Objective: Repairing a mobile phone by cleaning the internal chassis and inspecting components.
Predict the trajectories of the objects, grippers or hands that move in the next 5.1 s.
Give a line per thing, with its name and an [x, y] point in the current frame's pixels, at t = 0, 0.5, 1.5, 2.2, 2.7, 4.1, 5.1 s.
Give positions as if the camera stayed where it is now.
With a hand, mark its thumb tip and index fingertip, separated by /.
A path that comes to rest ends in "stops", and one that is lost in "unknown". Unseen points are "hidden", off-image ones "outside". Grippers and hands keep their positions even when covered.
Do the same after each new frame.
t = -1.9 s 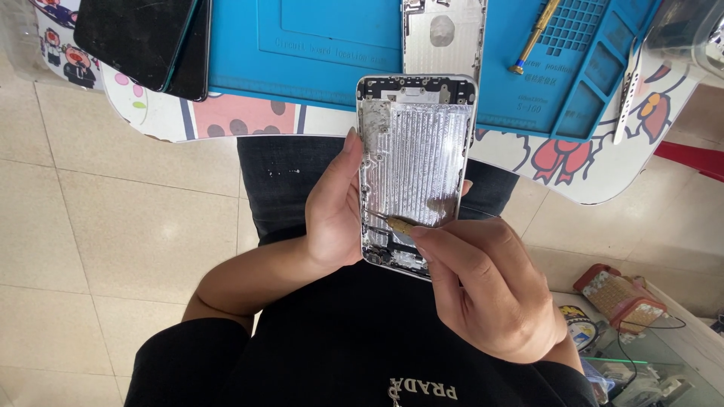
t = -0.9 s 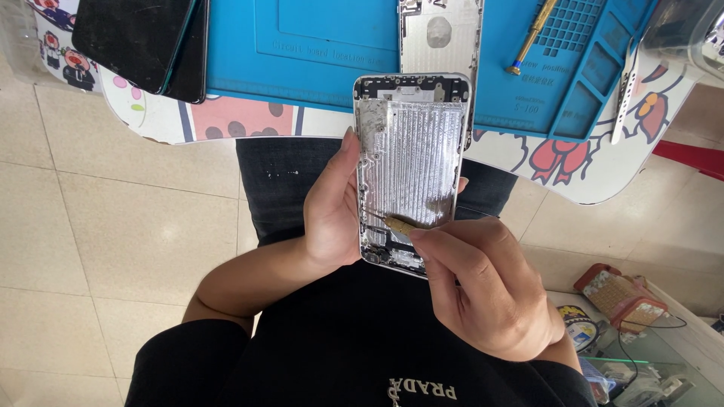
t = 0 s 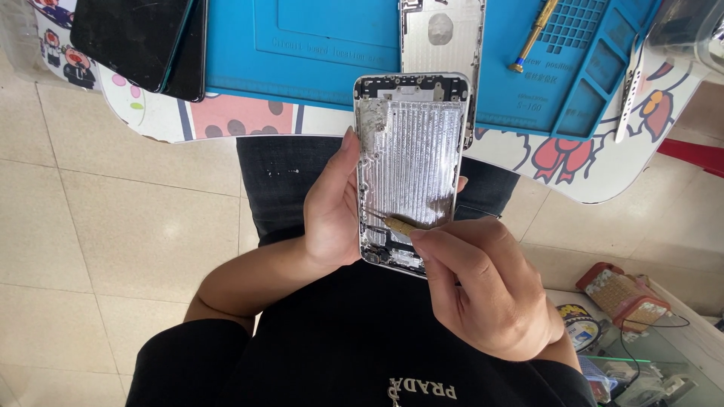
silver phone chassis with ribbed foil lining: [411, 171] [415, 178] [408, 162] [396, 151] [390, 147] [387, 146] [271, 127]
gold precision screwdriver: [400, 226] [400, 222] [382, 216] [365, 207] [352, 202] [353, 201] [375, 32]
left hand: [347, 129]/[429, 132] [353, 137]/[431, 139] [345, 123]/[394, 116] [330, 122]/[380, 105] [321, 115]/[369, 97] [319, 118]/[371, 99] [205, 112]/[264, 74]
right hand: [424, 242]/[427, 230] [428, 243]/[422, 222] [423, 257]/[403, 213] [378, 237]/[382, 188] [390, 230]/[359, 203] [385, 215]/[362, 199] [391, 43]/[386, 26]

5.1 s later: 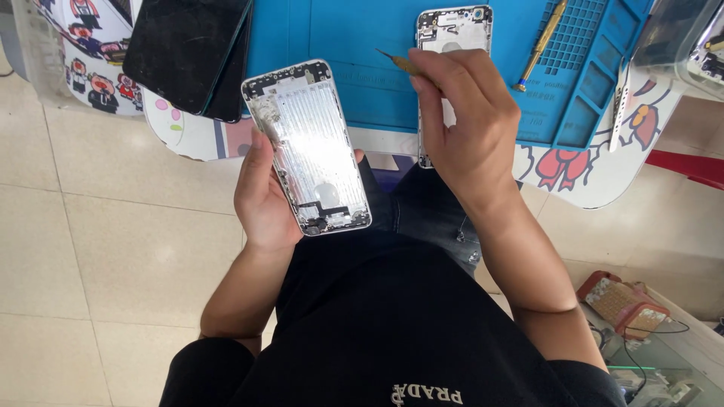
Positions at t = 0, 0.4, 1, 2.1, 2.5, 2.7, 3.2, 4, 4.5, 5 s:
silver phone chassis with ribbed foil lining: [309, 147] [327, 131] [322, 114] [320, 112] [292, 129] [300, 128] [355, 121] [425, 181] [424, 180] [401, 149]
gold precision screwdriver: [407, 66] [395, 58] hidden [414, 58] [428, 53] [452, 32] [360, 172] [395, 241] [396, 241] [392, 220]
left hand: [253, 135]/[303, 100] [270, 114]/[320, 83] [267, 96]/[321, 66] [265, 93]/[317, 66] [245, 106]/[276, 68] [254, 102]/[291, 72] [299, 99]/[342, 76] [359, 152]/[407, 151] [357, 150]/[407, 146] [340, 132]/[387, 113]
right hand: [420, 74]/[419, 61] [402, 75]/[394, 45] [409, 83]/[383, 36] [422, 66]/[409, 24] [401, 71]/[409, 31] [420, 52]/[427, 25] [377, 182]/[366, 154] [436, 272]/[407, 239] [429, 270]/[409, 239] [418, 238]/[393, 190]

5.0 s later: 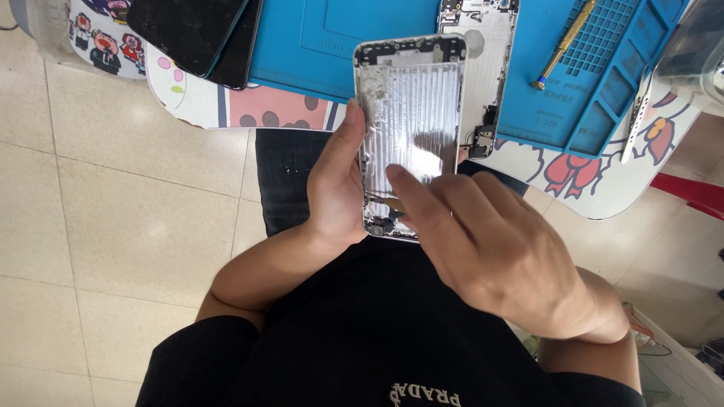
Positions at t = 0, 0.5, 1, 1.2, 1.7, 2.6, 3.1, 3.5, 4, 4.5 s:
silver phone chassis with ribbed foil lining: [409, 133] [391, 119] [384, 115] [378, 113] [376, 110] [400, 133] [394, 131] [394, 128] [380, 127] [379, 126]
gold precision screwdriver: [395, 205] [386, 195] [377, 188] [375, 191] [373, 188] [400, 209] [389, 214] [387, 209] [389, 204] [411, 186]
left hand: [347, 108]/[399, 93] [324, 96]/[404, 88] [311, 91]/[393, 82] [307, 93]/[388, 70] [304, 92]/[381, 75] [322, 104]/[418, 81] [315, 110]/[406, 77] [313, 106]/[405, 76] [308, 103]/[397, 71] [312, 103]/[395, 85]
right hand: [421, 228]/[400, 171] [413, 229]/[381, 185] [404, 219]/[370, 185] [393, 216]/[376, 167] [401, 215]/[369, 181] [418, 239]/[391, 215] [402, 247]/[385, 205] [398, 238]/[387, 190] [400, 226]/[397, 193] [415, 201]/[423, 168]

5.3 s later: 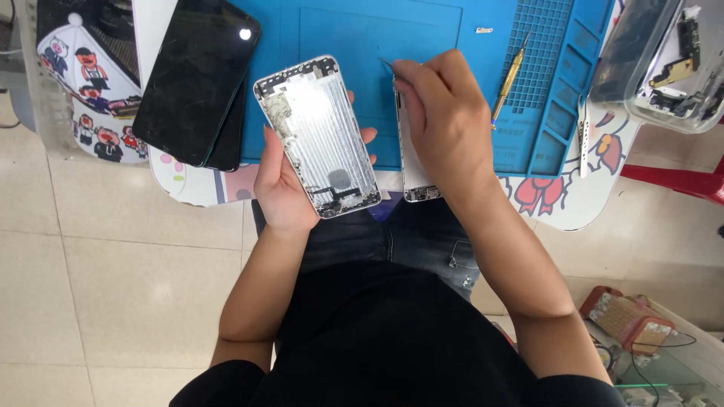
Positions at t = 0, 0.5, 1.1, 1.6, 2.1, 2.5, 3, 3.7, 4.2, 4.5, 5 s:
silver phone chassis with ribbed foil lining: [318, 137] [322, 136] [323, 139] [327, 136] [323, 136] [322, 136] [328, 138] stops
gold precision screwdriver: [396, 68] hidden hidden [360, 172] [325, 195] [330, 185] [405, 45] [388, 117] [332, 207] stops
left hand: [262, 126]/[316, 83] [267, 123]/[325, 84] [268, 125]/[326, 88] [274, 128]/[332, 100] [274, 132]/[330, 94] [274, 132]/[331, 102] [280, 133]/[337, 94] [275, 129]/[338, 99] [279, 124]/[337, 92] [278, 122]/[339, 91] [276, 120]/[337, 97]
right hand: [402, 81]/[402, 64] [411, 86]/[385, 52] [415, 92]/[383, 33] [351, 180]/[355, 153] [330, 200]/[327, 186] [328, 187]/[337, 173] [392, 54]/[396, 53] [396, 122]/[398, 103] [359, 247]/[332, 208] [363, 230]/[333, 201] [361, 225]/[334, 201]

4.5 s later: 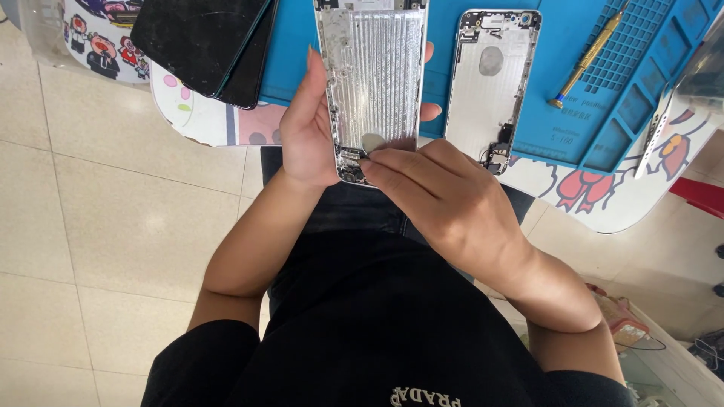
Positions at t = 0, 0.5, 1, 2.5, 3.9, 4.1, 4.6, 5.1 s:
silver phone chassis with ribbed foil lining: [373, 84] [374, 84] [379, 84] [367, 72] stops
gold precision screwdriver: [365, 162] [364, 162] hidden [362, 154] [369, 152] stops
left hand: [310, 53]/[390, 25] [308, 49]/[389, 31] [311, 50]/[394, 31] [304, 33]/[385, 14] stops
right hand: [395, 199]/[367, 160] [392, 193]/[368, 161] [393, 181]/[361, 143] [373, 173]/[387, 156] [378, 172]/[380, 147] [377, 171]/[379, 148] [377, 167]/[381, 143] [374, 167]/[378, 140]

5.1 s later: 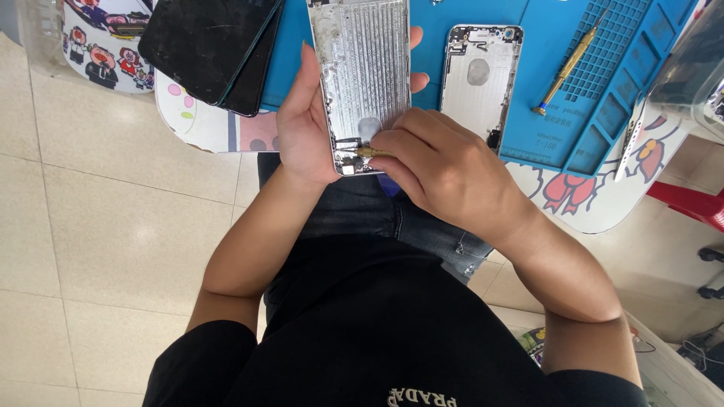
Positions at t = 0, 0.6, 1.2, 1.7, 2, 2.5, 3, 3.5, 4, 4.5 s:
gold precision screwdriver: [371, 151] [368, 152] [369, 154] [363, 155] [364, 153] [371, 145] [402, 134] [458, 26] hidden hidden
left hand: [302, 43]/[378, 21] [301, 42]/[376, 17] [302, 40]/[379, 18] [306, 40]/[390, 13] stops
right hand: [373, 169]/[376, 142] [373, 166]/[377, 145] [375, 173]/[374, 145] [395, 171]/[375, 151] [372, 175]/[384, 151] [377, 167]/[386, 143] [412, 146]/[416, 124] [465, 43]/[466, 15] [472, 53]/[447, 8] [474, 59]/outside

